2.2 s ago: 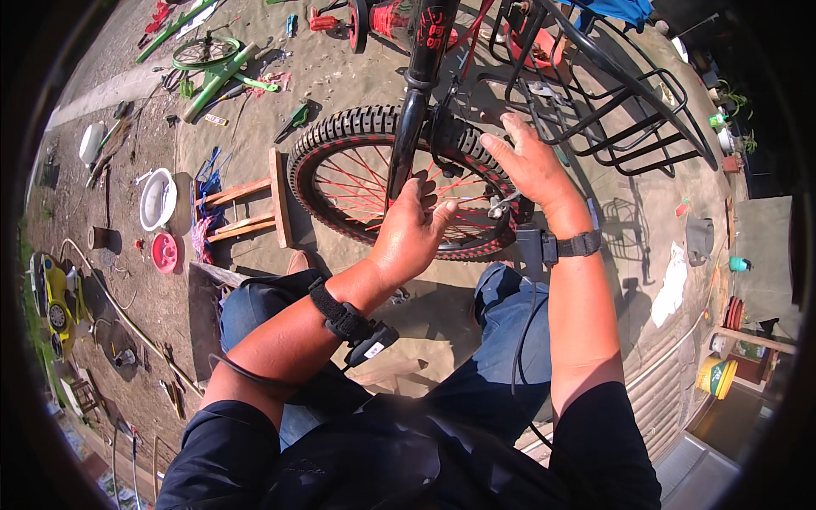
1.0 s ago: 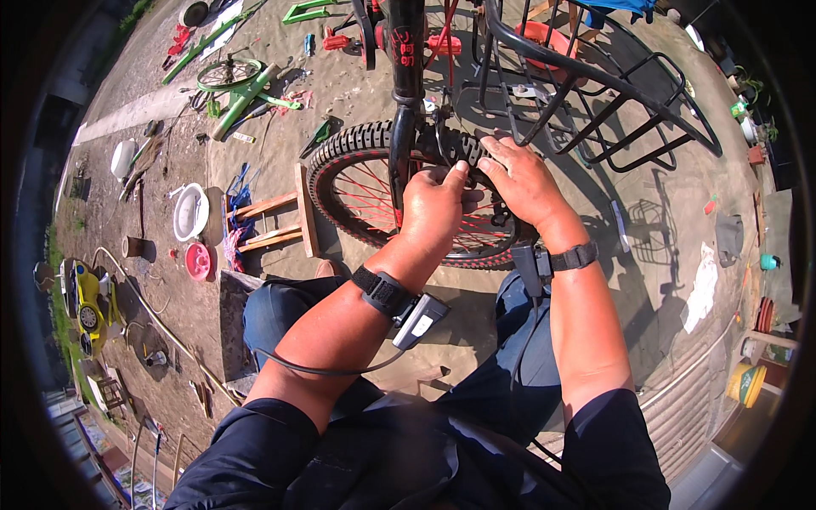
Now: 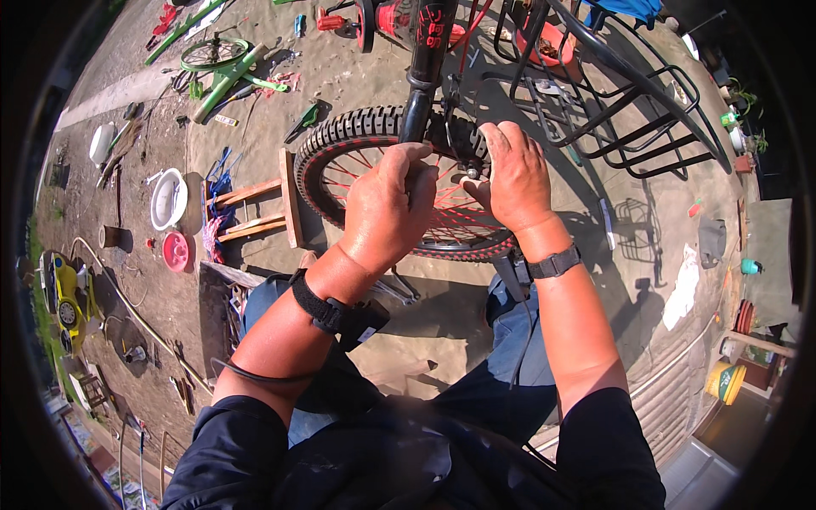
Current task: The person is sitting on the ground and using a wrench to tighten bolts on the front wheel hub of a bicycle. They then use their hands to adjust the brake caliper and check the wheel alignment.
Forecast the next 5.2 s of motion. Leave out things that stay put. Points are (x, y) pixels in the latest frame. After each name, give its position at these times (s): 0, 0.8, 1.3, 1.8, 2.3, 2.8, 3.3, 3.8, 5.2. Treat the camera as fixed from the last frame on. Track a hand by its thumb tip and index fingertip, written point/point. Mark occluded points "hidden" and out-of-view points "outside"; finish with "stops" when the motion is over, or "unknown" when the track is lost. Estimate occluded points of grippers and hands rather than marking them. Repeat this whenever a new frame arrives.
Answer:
black and red bicycle with basket: (418, 105) (431, 105) (432, 104) (432, 103) (439, 105) (434, 103) (430, 104) (433, 104) (439, 106)
left hand: (432, 179)/(421, 154) (424, 150)/(409, 91) (424, 149)/(411, 91) (421, 151)/(411, 89) (424, 154)/(413, 90) (423, 149)/(409, 87) (421, 150)/(409, 90) (420, 153)/(410, 92) (491, 175)/(489, 201)
right hand: (484, 167)/(486, 128) (494, 171)/(490, 133) (493, 172)/(492, 135) (466, 133)/(485, 96) (457, 116)/(447, 99) (485, 108)/(475, 94) (470, 98)/(475, 109) (509, 106)/(475, 101) (483, 136)/(481, 122)

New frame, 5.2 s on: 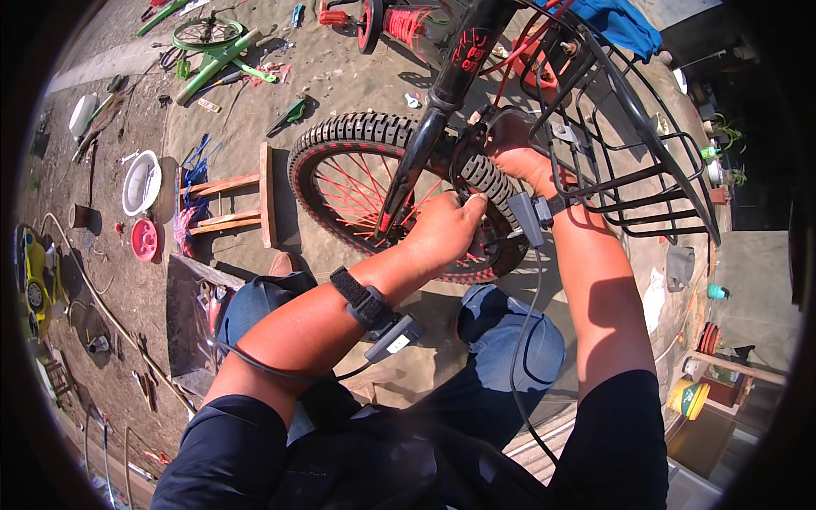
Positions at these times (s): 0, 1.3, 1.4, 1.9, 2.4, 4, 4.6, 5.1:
silver brake caliper: (513, 235) (513, 235) (513, 235) (513, 235) (516, 229) (522, 256) (531, 260) (533, 263)
left hand: (482, 197)/(476, 221) (475, 198)/(479, 214) (484, 201)/(485, 216) (478, 212)/(473, 218) (483, 227)/(470, 222) (460, 259)/(451, 241) (454, 258)/(446, 243) (453, 255)/(444, 242)
right hand: (477, 156)/(475, 141) (468, 148)/(460, 154) (477, 149)/(470, 159) (474, 150)/(460, 169) (526, 160)/(512, 162) (545, 218)/(547, 205) (549, 226)/(549, 217) (553, 231)/(551, 228)

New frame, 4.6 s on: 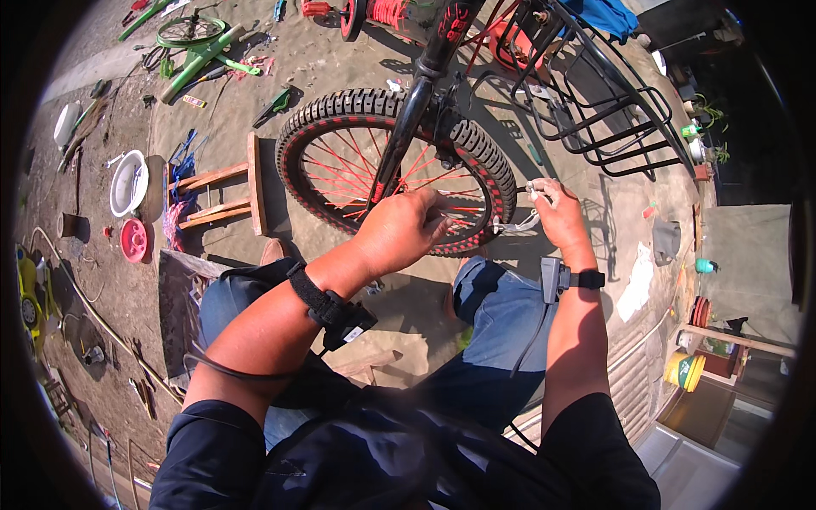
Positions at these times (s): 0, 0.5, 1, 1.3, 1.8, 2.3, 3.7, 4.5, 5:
silver brake caliper: (522, 222) (523, 225) (522, 227) (522, 225) (522, 227) (520, 226) (525, 213) (517, 203) (521, 194)
left hand: (447, 224)/(438, 211) (446, 222)/(436, 210) (444, 219)/(434, 206) (442, 221)/(435, 205) (441, 219)/(433, 204) (441, 219)/(431, 212) (491, 214)/(494, 221) (493, 221)/(494, 228) (500, 194)/(485, 212)
right hand: (535, 195)/(535, 187) (539, 200)/(538, 197) (545, 209)/(541, 205) (540, 207)/(538, 204) (540, 204)/(538, 205) (535, 200)/(536, 206) (530, 186)/(535, 185) (528, 183)/(520, 191) (537, 165)/(527, 178)

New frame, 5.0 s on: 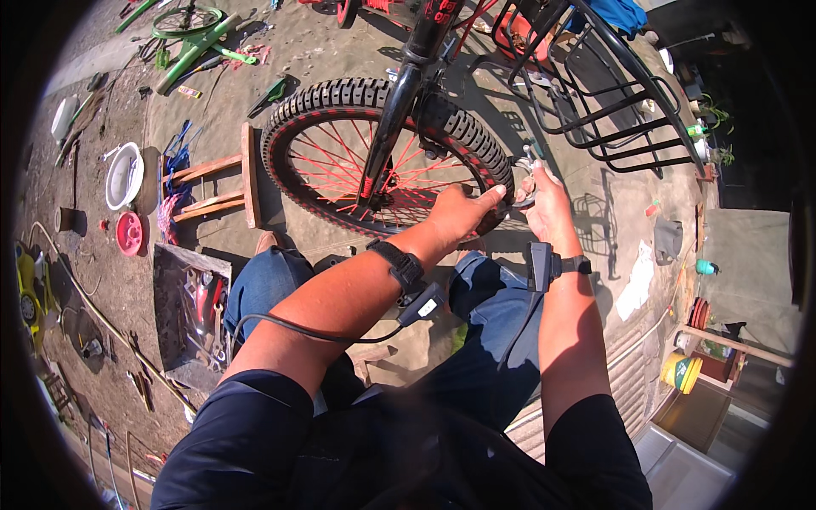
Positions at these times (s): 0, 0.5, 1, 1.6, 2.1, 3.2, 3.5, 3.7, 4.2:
silver brake caliper: (520, 191) (520, 185) (518, 178) (516, 182) (506, 169) (504, 165) (508, 168) (510, 169) (502, 180)
black and red bicycle with basket: (408, 80) (407, 78) (408, 74) (399, 77) (381, 75) (368, 74) stops
left hand: (499, 189)/(483, 207) (502, 192)/(479, 208) (491, 184)/(500, 167) (481, 190)/(489, 168) (464, 182)/(483, 152) (458, 180)/(477, 148) stops
right hand: (539, 159)/(528, 173) (539, 162)/(526, 176) (534, 159)/(526, 174) (527, 162)/(521, 175) (516, 159)/(507, 151) (514, 143)/(503, 157) (522, 151)/(510, 152) (525, 155)/(516, 158) (514, 172)/(499, 165)

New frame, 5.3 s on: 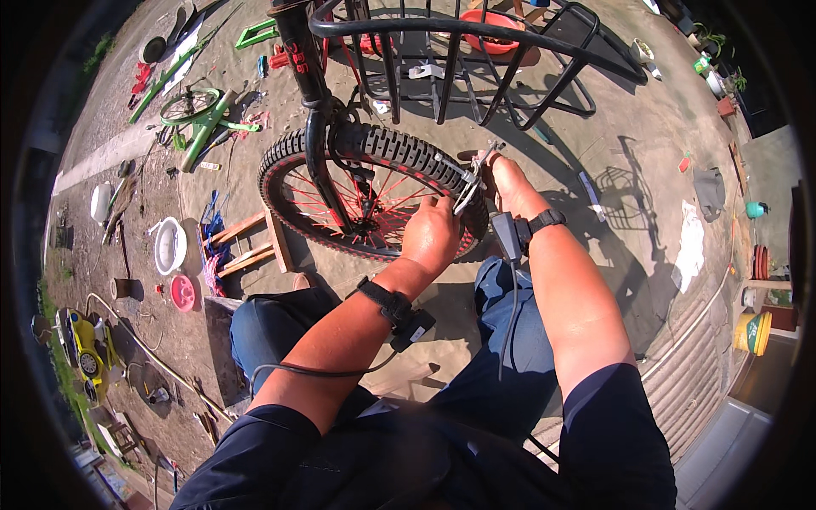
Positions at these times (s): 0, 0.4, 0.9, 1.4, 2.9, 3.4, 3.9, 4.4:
silver brake caliper: (472, 181) (482, 191) (480, 189) (477, 185) (500, 205) (501, 238) (409, 236) (321, 221)
left hand: (458, 214)/(447, 208) (456, 224)/(456, 210) (455, 227)/(454, 214) (457, 227)/(452, 218) (461, 222)/(451, 207) (468, 272)/(474, 251) (385, 281)/(375, 249) (293, 216)/(288, 184)
right hand: (481, 156)/(463, 164) (472, 152)/(455, 170) (472, 156)/(463, 172) (471, 156)/(463, 172) (495, 162)/(475, 165) (484, 190)/(478, 206) (415, 188)/(403, 218) (328, 234)/(325, 238)

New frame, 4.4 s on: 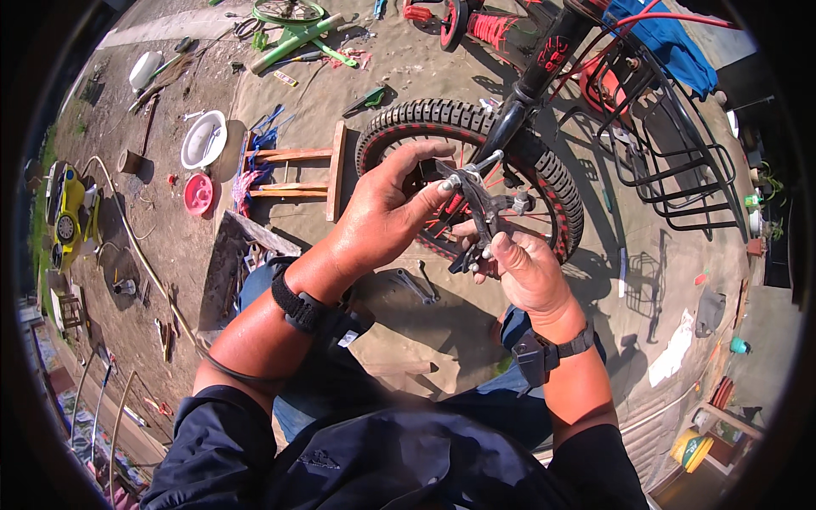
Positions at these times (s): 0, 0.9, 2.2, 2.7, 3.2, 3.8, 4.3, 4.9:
silver brake caliper: (477, 210) (426, 203) (436, 214) (439, 211) (435, 209) (436, 206) (433, 197) (434, 188)
left hand: (449, 190)/(448, 152) (444, 213)/(448, 161) (455, 234)/(455, 168) (458, 235)/(454, 164) (455, 230)/(453, 165) (456, 223)/(453, 165) (451, 212)/(450, 163) (448, 199)/(445, 160)
right hand: (494, 232)/(460, 225) (498, 185)/(495, 189) (503, 199)/(501, 205) (505, 194)/(503, 200) (497, 201)/(498, 198) (498, 200)/(500, 186) (502, 192)/(499, 180) (502, 189)/(499, 181)

